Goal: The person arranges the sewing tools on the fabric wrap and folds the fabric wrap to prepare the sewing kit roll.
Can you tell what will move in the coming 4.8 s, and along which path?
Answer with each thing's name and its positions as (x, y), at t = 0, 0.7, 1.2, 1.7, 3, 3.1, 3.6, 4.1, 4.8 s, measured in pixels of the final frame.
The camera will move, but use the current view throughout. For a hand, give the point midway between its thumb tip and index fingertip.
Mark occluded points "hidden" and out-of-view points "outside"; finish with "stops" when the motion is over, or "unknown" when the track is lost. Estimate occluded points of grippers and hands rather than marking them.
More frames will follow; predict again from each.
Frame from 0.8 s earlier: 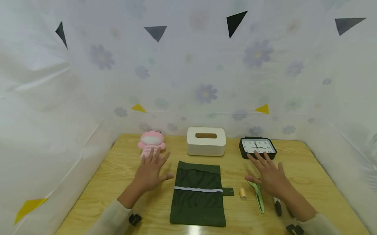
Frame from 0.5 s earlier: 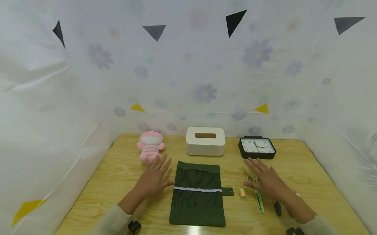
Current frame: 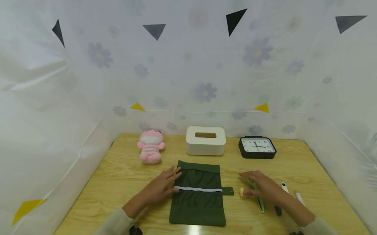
yellow thread spool: (242, 193) (241, 192) (237, 187) (224, 181) (181, 179) (181, 179) (181, 181) (181, 182) (181, 185)
left hand: (181, 181) (181, 187) stops
right hand: (242, 183) (242, 193) (237, 188) (223, 182) (183, 176) (183, 177) (182, 178) (182, 180) (181, 181)

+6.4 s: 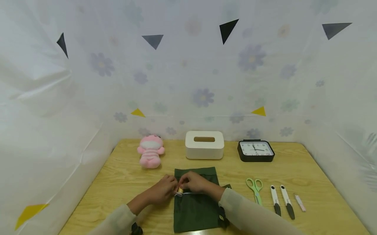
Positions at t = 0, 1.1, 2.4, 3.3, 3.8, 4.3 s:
left hand: (177, 192) (180, 199) (180, 191) (180, 191) (180, 189) (187, 185)
right hand: (181, 187) (182, 190) (183, 188) (183, 188) (188, 183) (205, 178)

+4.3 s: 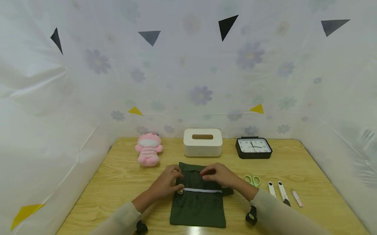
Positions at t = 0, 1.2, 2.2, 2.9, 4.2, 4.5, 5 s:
light green scissors: (253, 183) (253, 183) (255, 190) (252, 184) (242, 171) (234, 170) (221, 170)
left hand: (186, 183) (191, 192) stops
right hand: (203, 175) (253, 172) (254, 179) (252, 176) (243, 160) (235, 158) (222, 159)

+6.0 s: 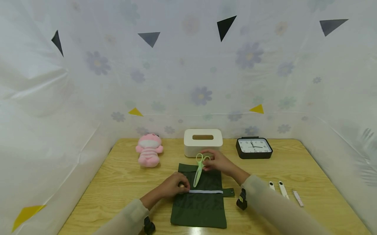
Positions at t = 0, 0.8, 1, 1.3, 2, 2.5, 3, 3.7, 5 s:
light green scissors: (200, 168) (193, 178) (193, 182) (193, 186) (192, 192) stops
right hand: (203, 158) (195, 168) (194, 171) (193, 175) (190, 184) (190, 184) (192, 182) (204, 177) (263, 177)

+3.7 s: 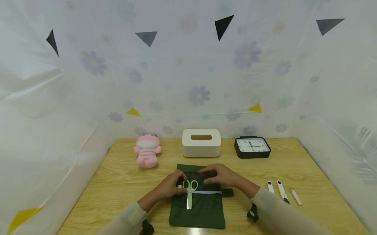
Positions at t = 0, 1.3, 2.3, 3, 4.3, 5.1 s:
white and black thread snips: (271, 189) (271, 189) (273, 197) (272, 193) (255, 186) (226, 179)
left hand: (189, 186) (189, 186) (189, 186) (189, 186) (202, 195) (201, 193)
right hand: (203, 177) (262, 177) (270, 186) (270, 186) (254, 176) (226, 167)

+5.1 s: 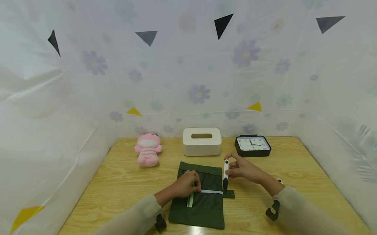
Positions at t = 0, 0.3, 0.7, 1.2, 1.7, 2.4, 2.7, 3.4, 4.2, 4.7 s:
white and black thread snips: (226, 176) (218, 175) (208, 175) (204, 179) (202, 185) (200, 196) (199, 198) stops
right hand: (227, 166) (219, 165) (211, 165) (207, 170) (205, 176) (203, 184) (203, 186) (202, 188) (202, 185) (210, 180)

